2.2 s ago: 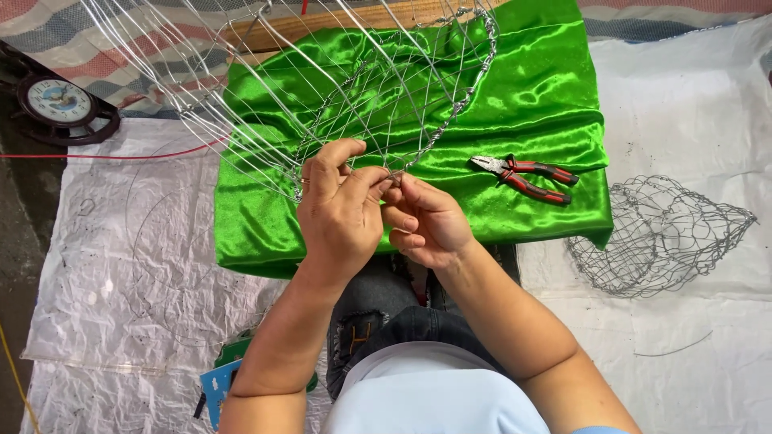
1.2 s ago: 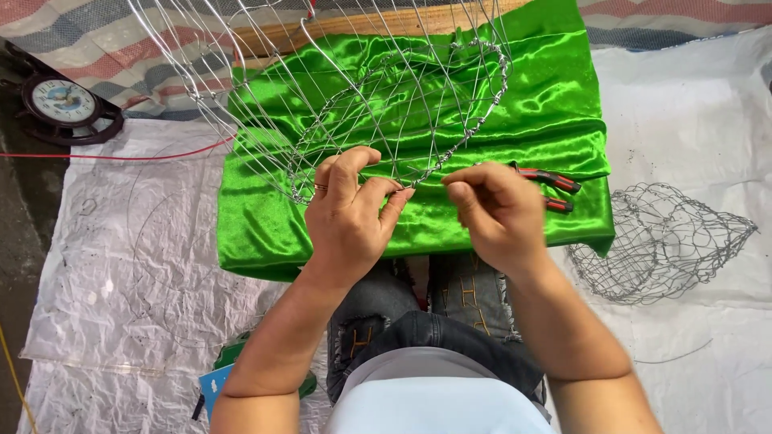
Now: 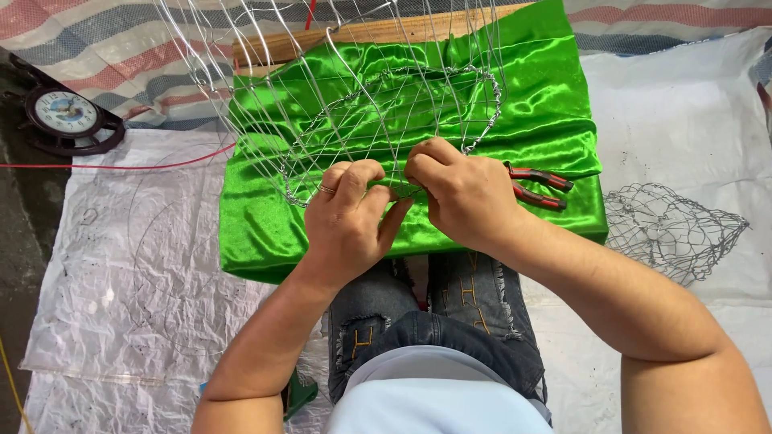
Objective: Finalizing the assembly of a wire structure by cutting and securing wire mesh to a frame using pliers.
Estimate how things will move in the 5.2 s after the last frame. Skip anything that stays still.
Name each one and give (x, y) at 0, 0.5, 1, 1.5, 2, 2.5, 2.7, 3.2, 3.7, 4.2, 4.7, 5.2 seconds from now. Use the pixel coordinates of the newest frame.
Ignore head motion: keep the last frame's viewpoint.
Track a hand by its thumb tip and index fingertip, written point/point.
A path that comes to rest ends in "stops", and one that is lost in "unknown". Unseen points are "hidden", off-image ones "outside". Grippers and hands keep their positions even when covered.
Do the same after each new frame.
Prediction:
large wire basket frame: (356, 90) (352, 91) (348, 85) (340, 83) (357, 82) (367, 90) (362, 91) (386, 100) stops
left hand: (413, 196)/(388, 200) (412, 189)/(382, 201) (391, 174)/(381, 172) (375, 140)/(356, 149) outside outside (376, 164)/(355, 145) (402, 207)/(383, 206) (403, 205)/(384, 212) (400, 204)/(382, 216) (406, 212)/(389, 218) (404, 214)/(391, 225)
right hand: (428, 171)/(421, 181) (422, 183)/(412, 184) (419, 184)/(414, 191) (412, 197)/(403, 191) (414, 207)/(404, 202) (407, 211)/(402, 205) (418, 197)/(409, 194) (411, 195)/(413, 200) (404, 189)/(404, 195) (402, 194)/(400, 200) (404, 174)/(400, 166) (400, 176)/(401, 179)

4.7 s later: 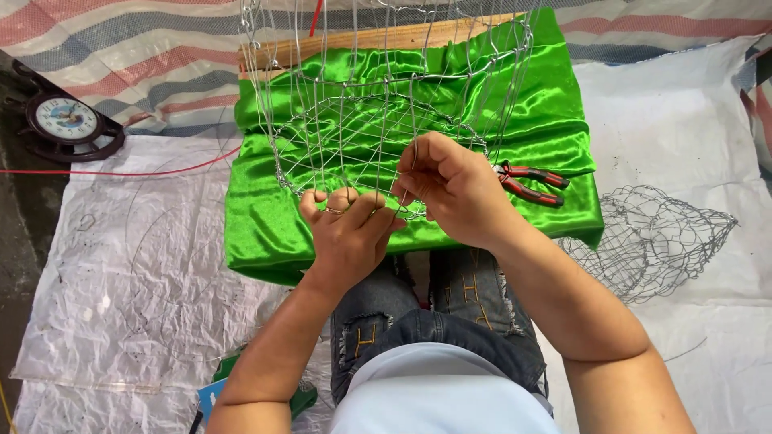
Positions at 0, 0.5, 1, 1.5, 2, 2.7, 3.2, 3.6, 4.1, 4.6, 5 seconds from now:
large wire basket frame: (384, 102) (382, 105) (382, 107) (362, 110) (361, 115) (375, 112) stops
left hand: (406, 211)/(389, 217) (403, 213)/(391, 225) (404, 210)/(393, 220) (389, 214)/(389, 210) (382, 222)/(381, 216) (392, 216)/(377, 219) stops
right hand: (403, 174)/(399, 166) (399, 175)/(401, 178) (409, 186)/(410, 176) (410, 99)/(389, 84) (406, 95)/(394, 95) (395, 211)/(411, 216) (396, 210)/(406, 216) (414, 196)/(418, 193) (402, 212)/(409, 212) (402, 209)/(404, 215) (406, 210)/(397, 217)

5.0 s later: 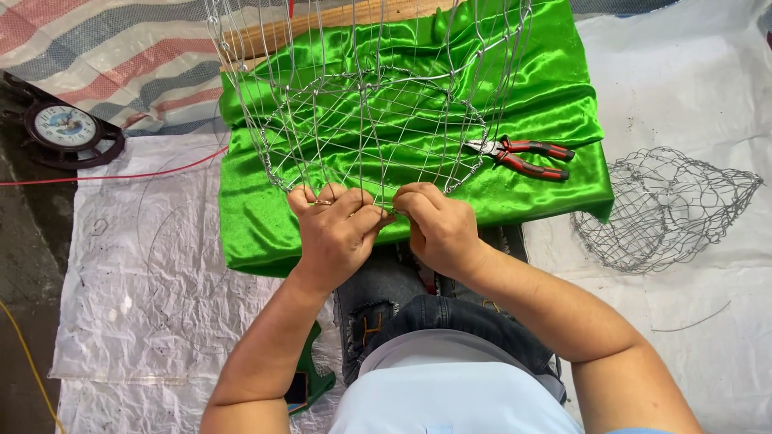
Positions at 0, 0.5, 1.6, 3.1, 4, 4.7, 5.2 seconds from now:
left hand: (391, 202)/(377, 221) (389, 215)/(387, 208) (394, 217)/(382, 225) (404, 225)/(391, 221) (407, 224)/(394, 215) (405, 227)/(406, 213) (410, 227)/(400, 219)
right hand: (402, 199)/(394, 207) (401, 207)/(389, 214) (402, 208)/(390, 211) (380, 128)/(400, 104) (408, 129)/(423, 57) (391, 136)/(394, 84) (418, 123)/(412, 87)

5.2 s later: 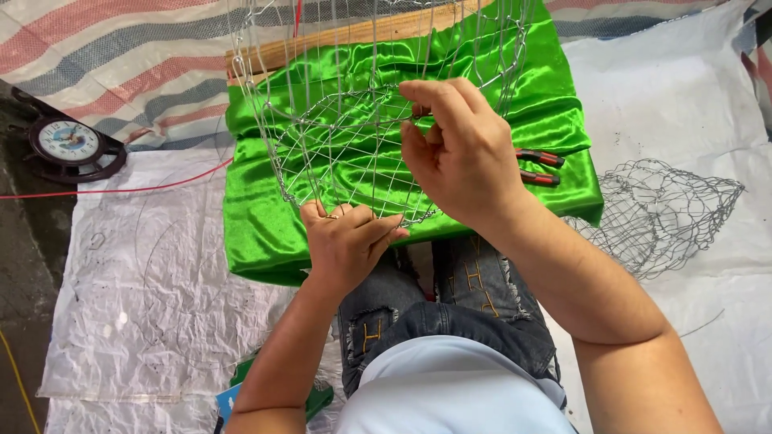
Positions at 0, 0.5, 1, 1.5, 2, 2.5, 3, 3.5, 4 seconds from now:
right hand: (412, 125)/(406, 90) (390, 138)/(394, 91) (392, 141)/(387, 111) (420, 201)/(416, 198) (420, 216)/(411, 221) (419, 211)/(398, 219) (424, 222)/(404, 223) (421, 216)/(409, 239) (408, 220)/(408, 237)

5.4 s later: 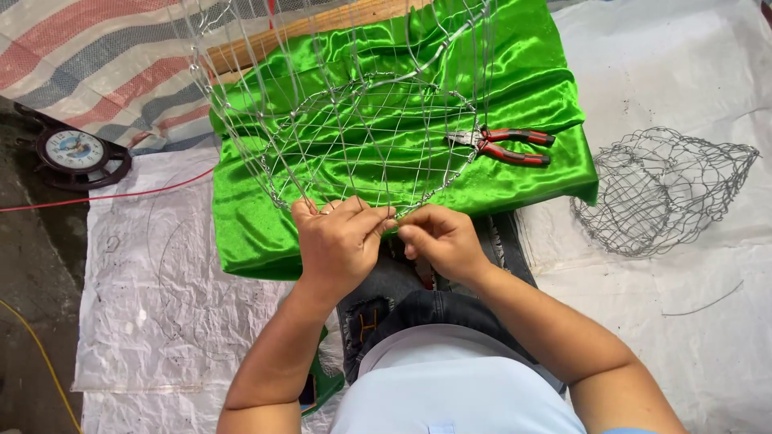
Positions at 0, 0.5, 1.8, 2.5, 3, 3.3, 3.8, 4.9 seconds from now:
red and black pliers: (498, 143) (498, 143) (497, 141) (545, 181) (462, 285) (440, 236) (434, 233) (427, 232)
left hand: (396, 213)/(392, 214) (393, 216)/(391, 216) (396, 221)/(394, 215) (384, 223)/(382, 219) (378, 216)/(379, 215) (373, 215)/(374, 217) (377, 219)/(372, 222) (379, 216)/(373, 225)
right hand: (405, 228)/(403, 226) (397, 230)/(395, 221) (499, 158)/(517, 122) (552, 201)/(549, 170) (483, 306)/(441, 280) (450, 261)/(432, 244) (444, 253)/(420, 225) (434, 243)/(435, 222)

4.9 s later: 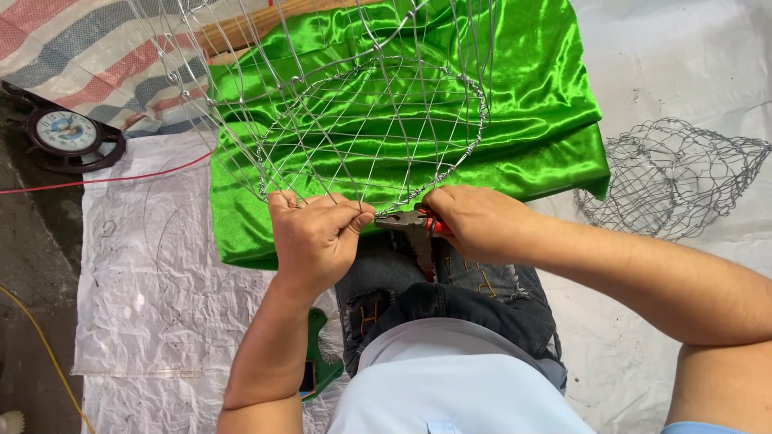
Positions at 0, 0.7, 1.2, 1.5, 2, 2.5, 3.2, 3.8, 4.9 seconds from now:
large wire basket frame: (340, 96) (345, 94) (346, 104) (354, 107) (353, 110) (355, 115) (356, 116) (348, 113) (333, 84)
red and black pliers: (428, 223) (435, 217) (448, 259) (440, 269) (439, 268) (443, 269) (449, 264) (449, 260) (424, 184)
left hand: (378, 207)/(373, 216) (395, 208)/(384, 217) (391, 220)/(386, 223) (400, 228)/(394, 232) (399, 231)/(396, 231) (396, 232)/(390, 239) (400, 236)/(395, 240) (394, 230)/(387, 236) (377, 172)/(366, 182)
right hand: (437, 233)/(438, 211) (451, 218)/(444, 195) (457, 282)/(446, 281) (432, 282)/(427, 285) (424, 276)/(420, 285) (430, 274)/(433, 288) (437, 268)/(441, 276) (450, 280)/(453, 280) (439, 180)/(429, 159)

